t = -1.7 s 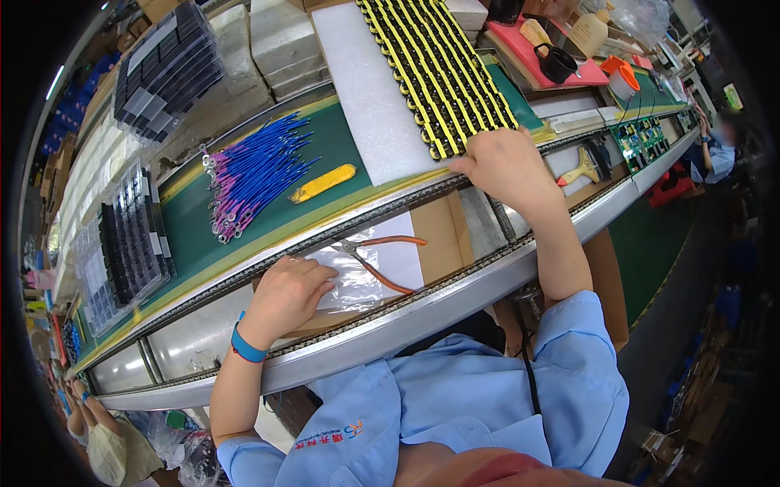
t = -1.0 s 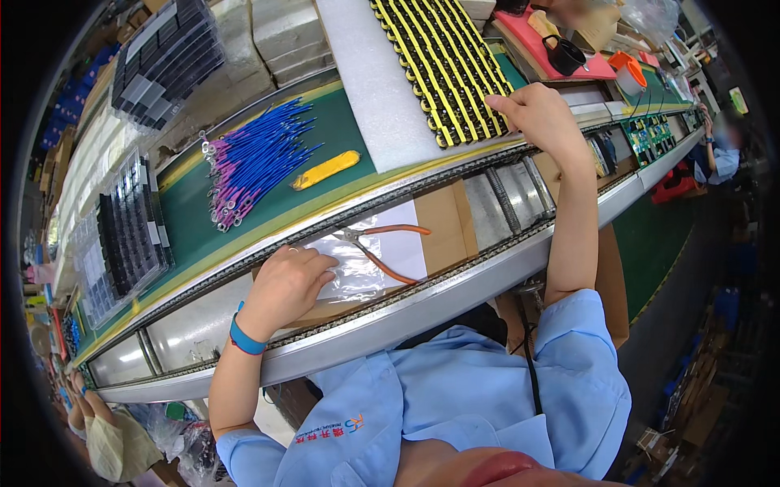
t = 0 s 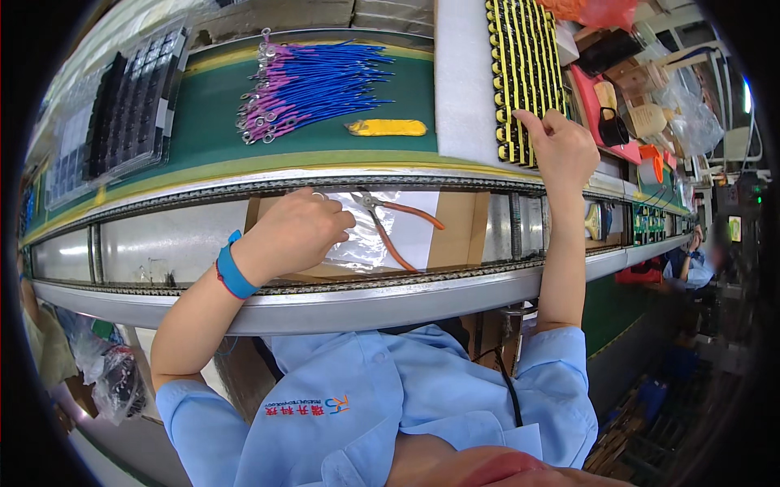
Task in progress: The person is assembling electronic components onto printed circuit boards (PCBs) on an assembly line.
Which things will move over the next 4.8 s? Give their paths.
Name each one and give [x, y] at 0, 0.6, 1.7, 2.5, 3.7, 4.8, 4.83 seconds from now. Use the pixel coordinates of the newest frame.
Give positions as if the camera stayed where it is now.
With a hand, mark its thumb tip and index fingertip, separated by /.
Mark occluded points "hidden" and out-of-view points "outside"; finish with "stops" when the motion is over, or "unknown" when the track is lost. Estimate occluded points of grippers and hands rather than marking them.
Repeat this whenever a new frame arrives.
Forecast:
left hand: [340, 240]/[343, 229] [339, 242]/[334, 234] [328, 249]/[332, 241] [326, 252]/[331, 244] [333, 252]/[336, 246] [329, 246]/[329, 230] [328, 246]/[329, 229]
right hand: [517, 112]/[547, 135] [509, 78]/[545, 95] [511, 26]/[544, 39] [500, 6]/[532, 9] outside [427, 149]/[419, 118] [429, 148]/[421, 118]

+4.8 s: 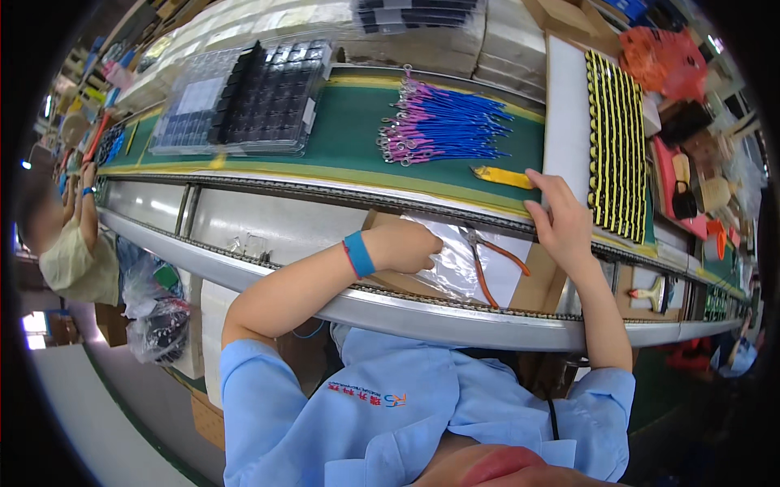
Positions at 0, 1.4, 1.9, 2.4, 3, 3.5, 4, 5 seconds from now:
yellow utility knife: [506, 178] [523, 185] [525, 186] [528, 192] [517, 204] [535, 193] [539, 214] [534, 211]
right hand: [533, 202]/[531, 175] [545, 197]/[535, 177] [545, 200]/[535, 179] [548, 207]/[538, 184] [545, 217]/[530, 193] [557, 202]/[547, 187] [555, 218]/[547, 207] [549, 219]/[546, 197]

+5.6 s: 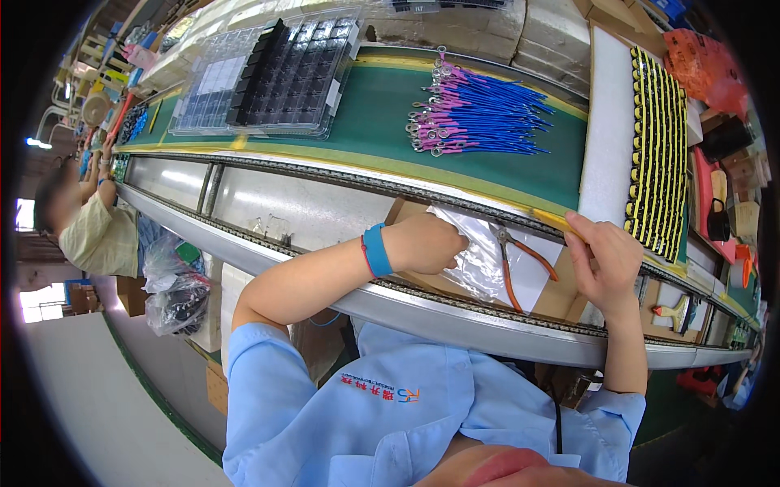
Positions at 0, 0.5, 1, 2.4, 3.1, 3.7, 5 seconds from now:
yellow utility knife: [559, 222] [533, 251] [538, 277] hidden hidden [525, 277] hidden
green circuit board panel: hidden [128, 174] [128, 174] [197, 182] [253, 202] [411, 254] [465, 256]
left hand: [448, 265]/[452, 249] [447, 263]/[448, 249] [452, 265]/[450, 248] [171, 192]/[161, 194] [232, 207]/[227, 197] [367, 268]/[357, 246] [402, 227]/[409, 212]
right hand: [571, 235]/[571, 217] [519, 302]/[530, 281] [539, 287]/[555, 282] [529, 277]/[534, 269] [535, 256]/[533, 255] [567, 248]/[564, 237] [633, 228]/[642, 207]

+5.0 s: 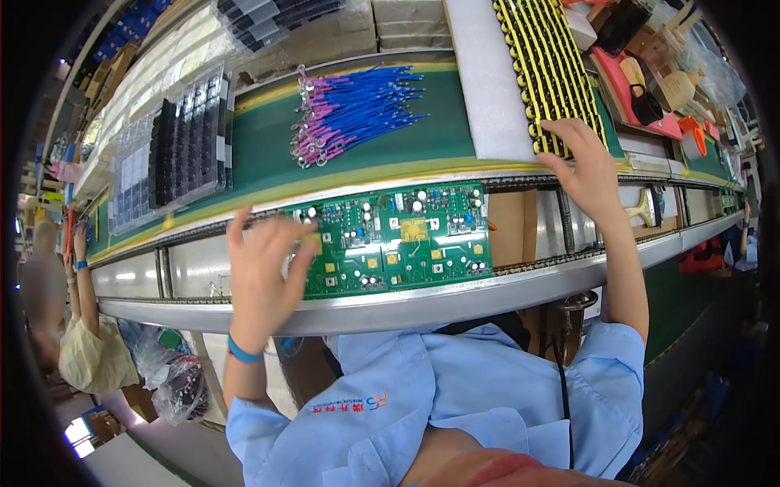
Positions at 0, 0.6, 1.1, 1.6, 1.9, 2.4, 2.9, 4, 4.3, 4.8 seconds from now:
green circuit board panel: [390, 240] [390, 240] [390, 240] [390, 240] [390, 240] [390, 240] [390, 240] [373, 246] stops
yellow and black transformer: [540, 147] [544, 150] [499, 176] [470, 197] [466, 202] stops
yellow and black transformer: hidden [556, 152] [527, 173] [492, 199] [489, 202] [501, 189] [503, 181] [353, 211] stops
blue wire with pink ring terminal: hidden hidden hidden [336, 135] [339, 145] hidden hidden [361, 152] stops
left hand: [313, 242]/[312, 226] [353, 122]/[357, 102] [339, 102]/[343, 91] [371, 148]/[369, 144] [375, 147]/[373, 150] [384, 188]/[380, 186] [392, 196]/[383, 196] [285, 175]/[275, 169] [271, 179]/[269, 184] [261, 199]/[268, 200]
right hand: [549, 149]/[549, 125] [549, 157]/[552, 136] [508, 186]/[500, 159] [477, 213]/[473, 187] [476, 216]/[471, 189] [484, 202]/[478, 182] [488, 195]/[483, 184] [368, 218]/[344, 202] [372, 214]/[342, 192] [369, 218]/[337, 194]

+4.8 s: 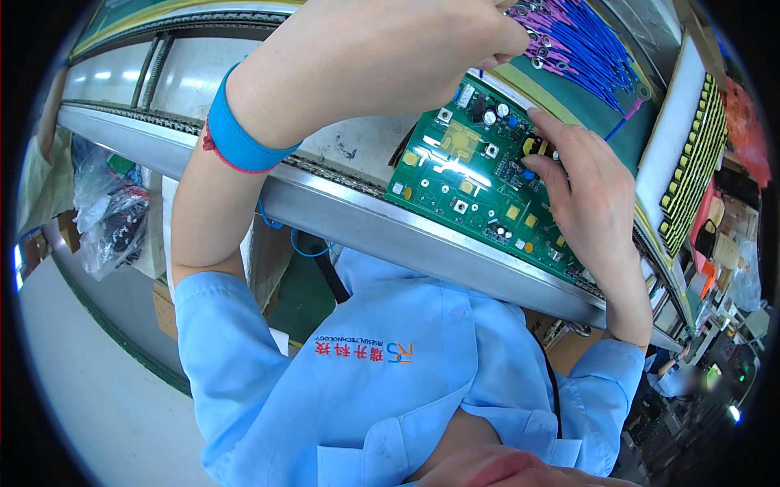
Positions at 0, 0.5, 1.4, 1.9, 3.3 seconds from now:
green circuit board panel: [508, 191] [507, 187] [511, 191] [515, 193] [553, 219]
blue wire with pink ring terminal: [481, 72] [481, 57] [479, 30] stops
left hand: [470, 40]/[480, 51] [476, 67]/[465, 68] unknown
right hand: [539, 161]/[538, 113] [552, 189]/[566, 139] [561, 194]/[570, 153] [547, 203]/[557, 164] [628, 274]/[622, 229]

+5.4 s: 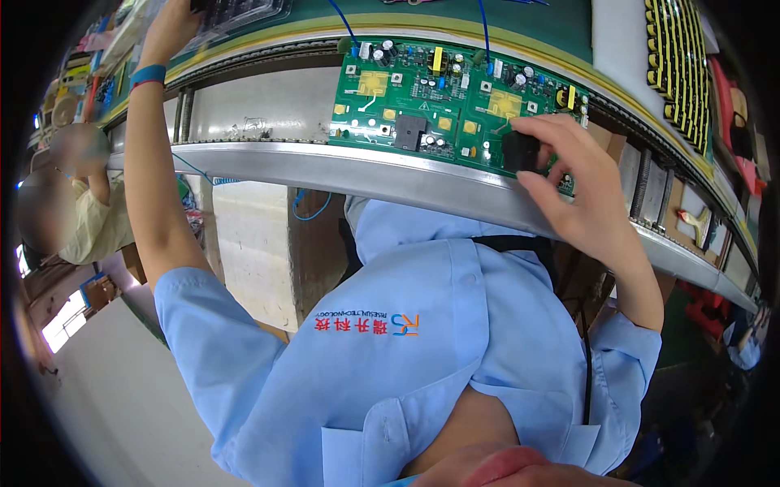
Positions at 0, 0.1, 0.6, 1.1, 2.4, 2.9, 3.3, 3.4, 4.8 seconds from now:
black relay: [520, 151] [510, 153] [499, 154] stops
black relay: hidden hidden hidden [417, 136] [470, 240] [489, 236] [363, 119] [344, 112] [347, 126]
black relay: hidden hidden hidden [451, 148] hidden [549, 237] [551, 168] [547, 166] [579, 185]
left hand: [205, 8]/outside [210, 9]/outside outside [421, 101]/[468, 124] [484, 317]/[542, 209] [484, 302]/[526, 234] [366, 158]/[389, 86] [345, 140]/[357, 80] [323, 86]/[326, 88]
right hand: [531, 179]/[519, 128] [514, 177]/[502, 128] [508, 177]/[492, 130] [510, 177]/[501, 125] [496, 268]/[492, 247] [537, 270]/[544, 210] [551, 189]/[551, 147] [550, 191]/[545, 144] [659, 475]/[642, 429]

